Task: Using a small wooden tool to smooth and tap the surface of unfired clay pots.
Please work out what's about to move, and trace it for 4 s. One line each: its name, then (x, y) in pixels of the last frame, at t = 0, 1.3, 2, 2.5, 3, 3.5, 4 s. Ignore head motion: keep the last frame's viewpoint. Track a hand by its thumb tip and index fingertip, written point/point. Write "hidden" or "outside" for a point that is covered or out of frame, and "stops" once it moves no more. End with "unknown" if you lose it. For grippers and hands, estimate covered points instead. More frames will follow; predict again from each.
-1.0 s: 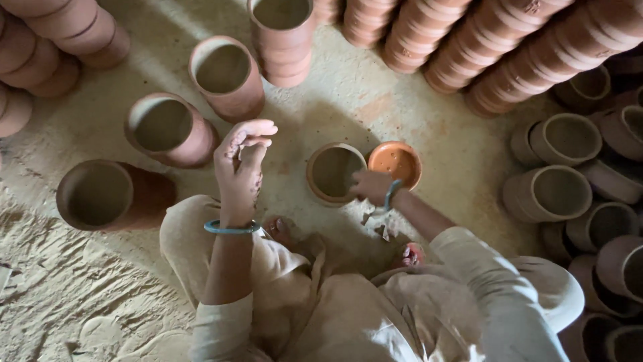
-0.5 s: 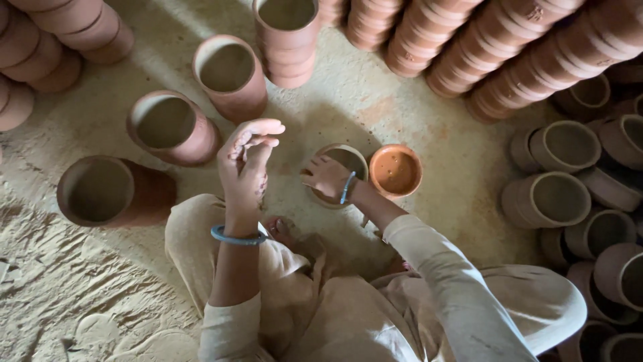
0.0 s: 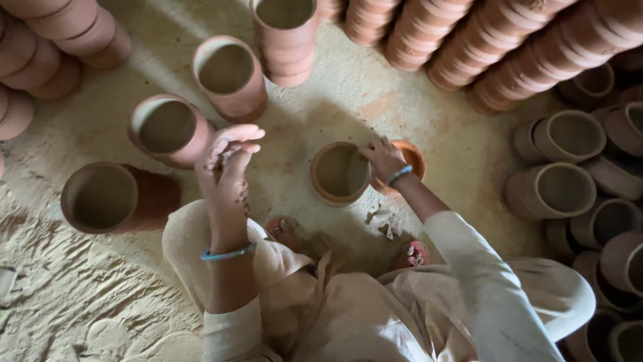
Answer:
shallow clay pot with reddish coating: (340, 173) (340, 173) (340, 173) (340, 173) (341, 168) (341, 170) (330, 137)
small orange-stained smoothing pad: hidden hidden hidden (347, 220) (504, 178) (486, 183) (484, 191)
left hand: (247, 148)/(250, 130) (263, 148)/(269, 132) (271, 153)/(279, 135) (318, 152)/(325, 136) (356, 199)/(357, 191) (361, 197)/(357, 194) (343, 119)/(337, 124)
right hand: (367, 165)/(357, 151) (363, 176)/(357, 170) (355, 157)/(345, 146) (351, 222)/(353, 207) (501, 188)/(514, 173) (486, 190)/(496, 176) (490, 200)/(501, 185)

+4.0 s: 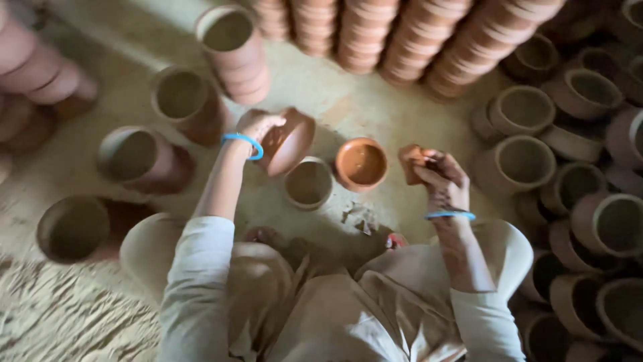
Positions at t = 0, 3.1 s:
shallow clay pot with reddish coating: (285, 141) (218, 98)
small orange-stained smoothing pad: (413, 163) outside
left hand: (281, 120)/(277, 125) (266, 95)/(262, 77)
right hand: (420, 170)/(426, 154) outside

